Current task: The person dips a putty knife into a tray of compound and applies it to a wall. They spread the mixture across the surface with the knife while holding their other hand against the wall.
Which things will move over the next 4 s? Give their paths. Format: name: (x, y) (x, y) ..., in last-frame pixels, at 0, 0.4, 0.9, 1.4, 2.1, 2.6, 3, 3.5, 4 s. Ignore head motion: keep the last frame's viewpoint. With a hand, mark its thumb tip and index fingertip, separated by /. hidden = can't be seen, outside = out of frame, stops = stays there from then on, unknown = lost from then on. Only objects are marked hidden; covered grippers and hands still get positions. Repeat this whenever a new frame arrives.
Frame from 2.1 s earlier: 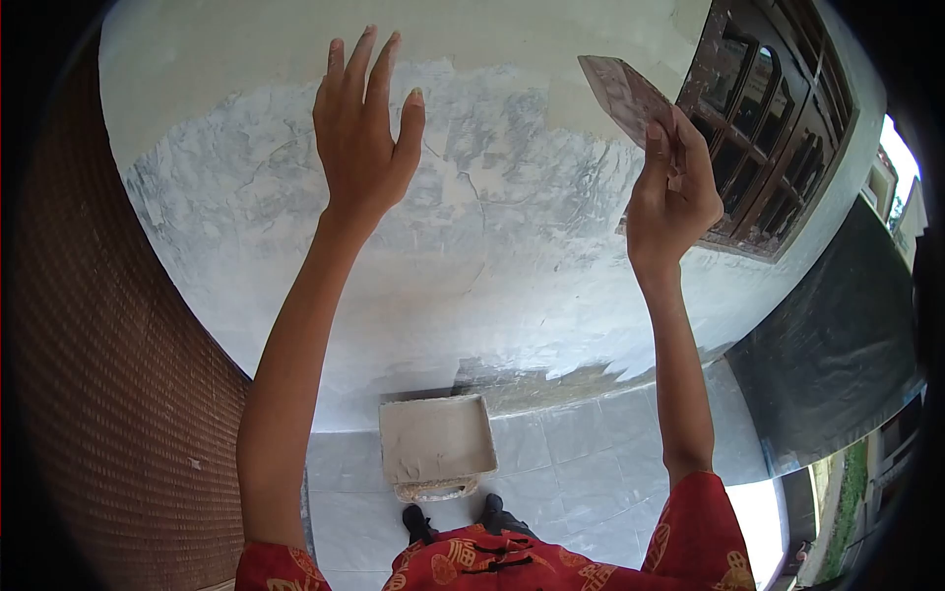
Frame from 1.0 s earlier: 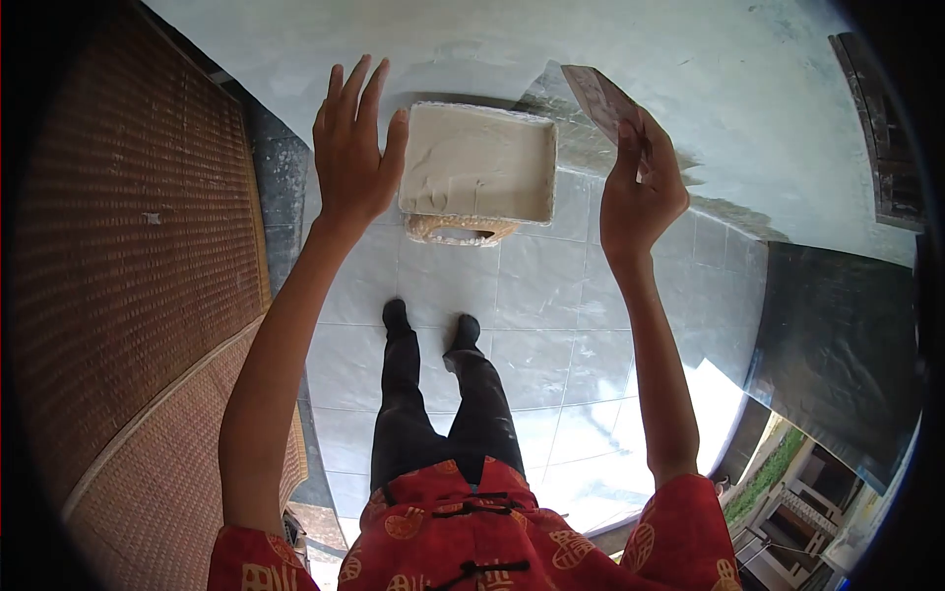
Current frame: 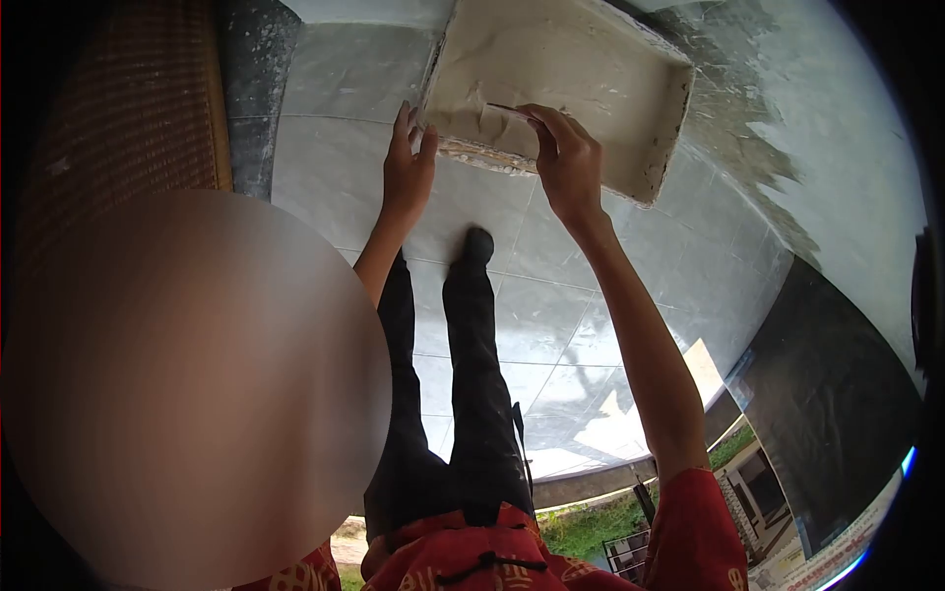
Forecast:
maroon putty knife: (517, 112) (504, 132) (505, 135) (550, 120) hidden hidden hidden hidden hidden
left hand: (434, 124)/(406, 103) (442, 127)/(416, 100) (442, 129)/(419, 103) (415, 116)/(375, 85) unknown
right hand: (536, 122)/(525, 106) (524, 138)/(515, 124) (526, 135)/(517, 118) (582, 107)/(576, 91) unknown

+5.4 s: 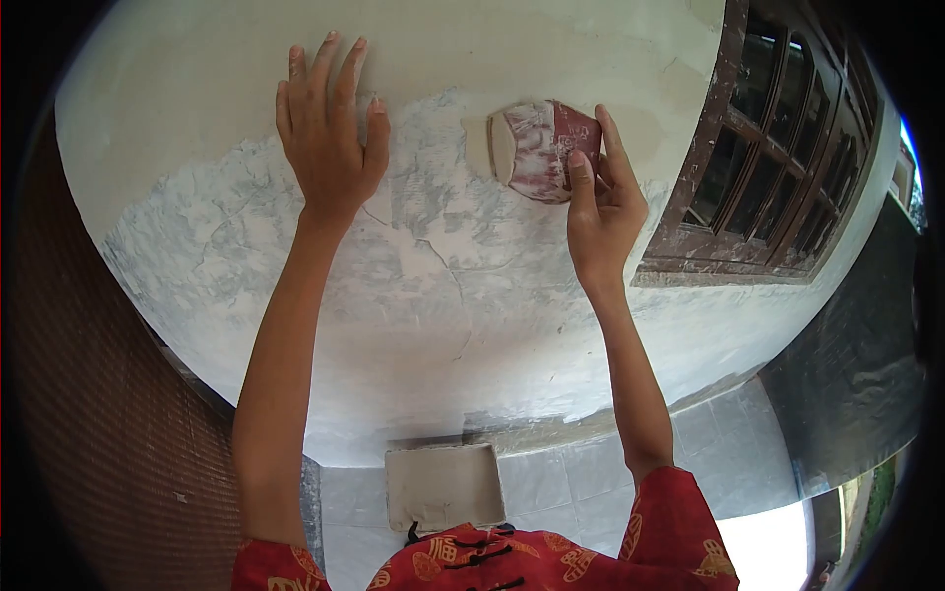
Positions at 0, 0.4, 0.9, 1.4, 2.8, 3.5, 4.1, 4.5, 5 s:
maroon putty knife: (545, 149) (536, 131) (558, 117) (608, 131) (616, 161) (593, 138) (659, 144) (672, 145) (630, 138)
right hand: (573, 158)/(595, 114) (567, 137)/(588, 93) (592, 120)/(607, 82) (636, 135)/(659, 103) (640, 167)/(661, 137) (622, 144)/(642, 111) (683, 154)/(707, 131) (689, 155)/(710, 130) (660, 146)/(684, 117)

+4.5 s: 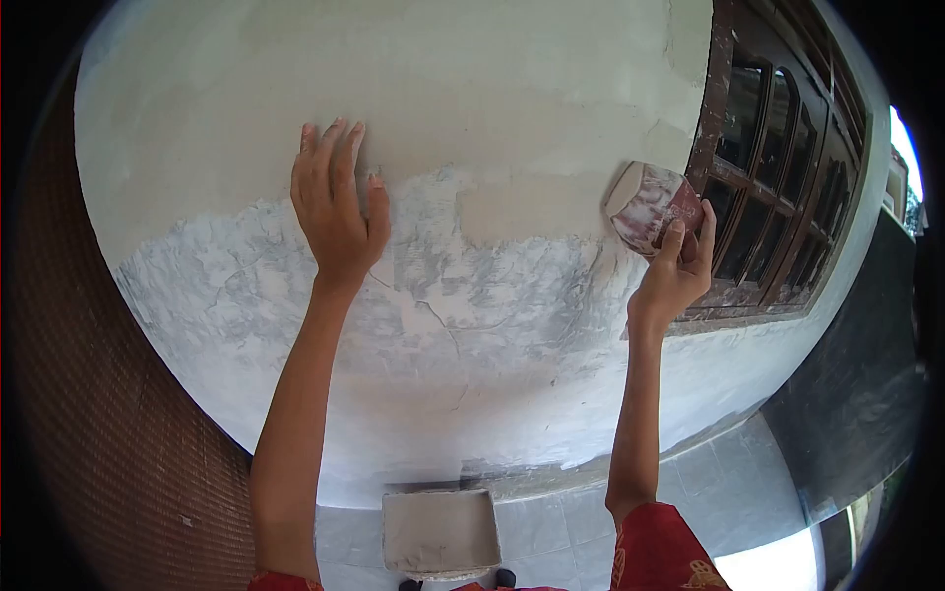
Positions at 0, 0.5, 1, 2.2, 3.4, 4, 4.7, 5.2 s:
maroon putty knife: (654, 208) (613, 206) (520, 205) (553, 206) (653, 210) (633, 216) (481, 226) (513, 212)
right hand: (669, 217)/(691, 190) (641, 212)/(664, 181) (552, 208)/(566, 169) (582, 209)/(598, 175) (676, 218)/(698, 193) (659, 221)/(680, 194) (515, 225)/(527, 187) (542, 216)/(559, 177)

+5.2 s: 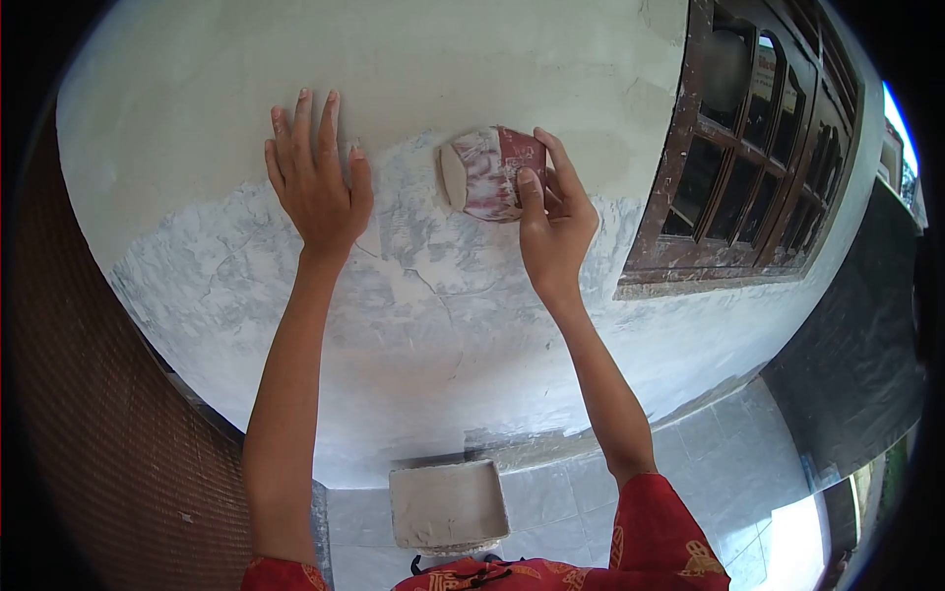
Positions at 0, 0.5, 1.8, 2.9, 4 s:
maroon putty knife: (493, 173) (494, 172) (635, 167) (607, 184) (665, 184)
right hand: (522, 176)/(537, 136) (521, 174)/(538, 136) (660, 175)/(679, 151) (634, 190)/(651, 164) (674, 183)/(693, 162)

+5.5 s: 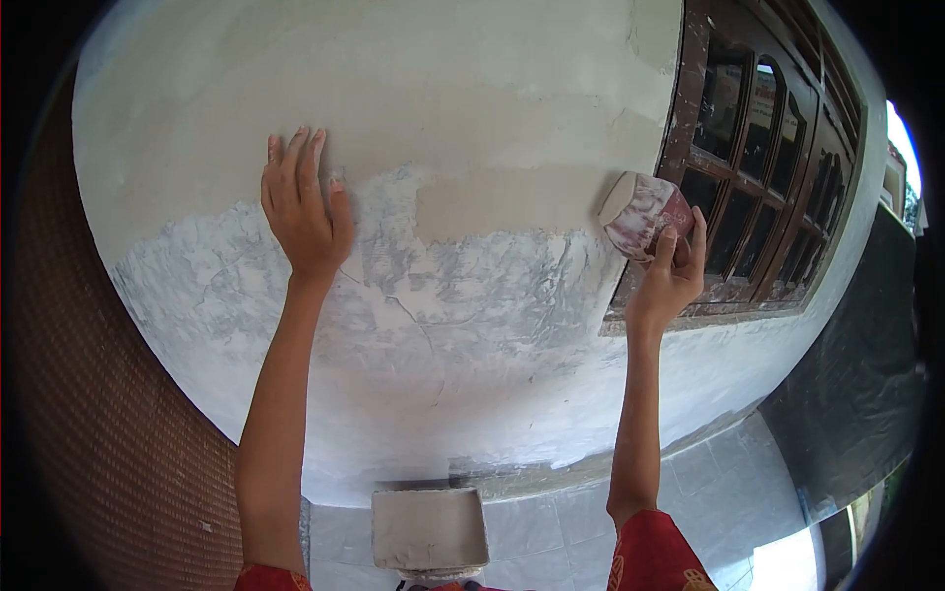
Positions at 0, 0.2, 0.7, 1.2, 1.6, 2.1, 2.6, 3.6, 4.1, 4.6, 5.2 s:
maroon putty knife: (647, 217) (481, 215) (487, 211) (552, 215) (643, 237) (468, 254) (424, 438) (438, 534) (416, 549) (412, 555) (415, 559)
left hand: (331, 176)/(321, 134) (329, 175)/(315, 131) (328, 173)/(311, 131) (328, 177)/(317, 133) (335, 180)/(322, 132) (206, 266)/(178, 211) (224, 432)/(200, 394) (340, 542)/(328, 523) (367, 558)/(354, 550) (386, 560)/(369, 554) (394, 565)/(371, 557)
right hand: (671, 228)/(690, 208) (509, 218)/(523, 181) (514, 215)/(529, 179) (581, 219)/(600, 186) (667, 250)/(691, 227) (502, 277)/(540, 221) (442, 456)/(461, 422) (446, 538)/(451, 528) (422, 548)/(420, 542) (416, 552)/(411, 547) (419, 557)/(415, 552)

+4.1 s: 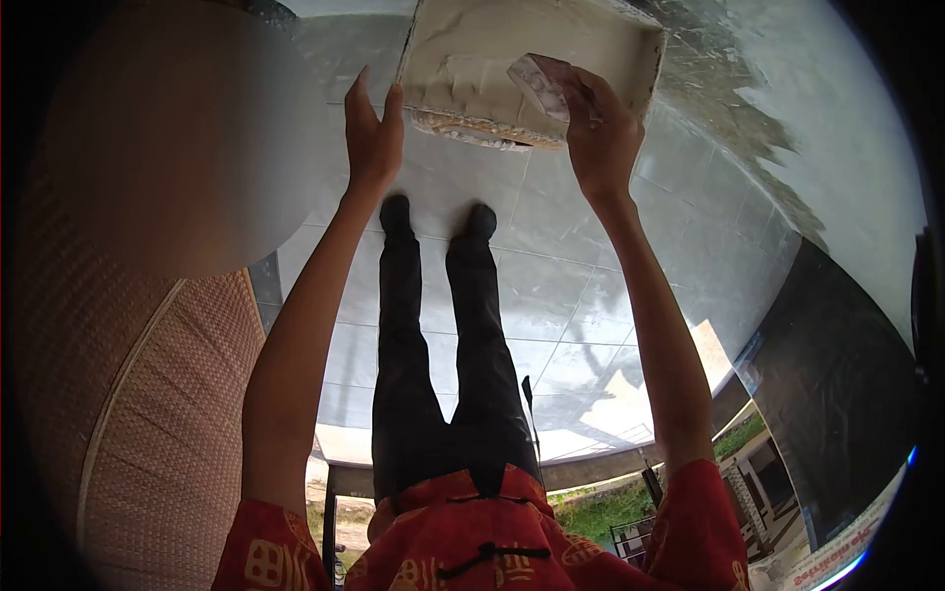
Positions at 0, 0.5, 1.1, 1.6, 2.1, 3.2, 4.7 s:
maroon putty knife: (549, 86) (508, 95) (508, 107) (530, 95) outside hidden hidden
left hand: (397, 87)/(364, 69) (435, 96)/(391, 82) (448, 111)/(395, 89) (439, 104)/(377, 80) unknown
right hand: (570, 87)/(569, 70) (521, 92)/(514, 77) (522, 105)/(514, 90) (548, 78)/(546, 65) unknown

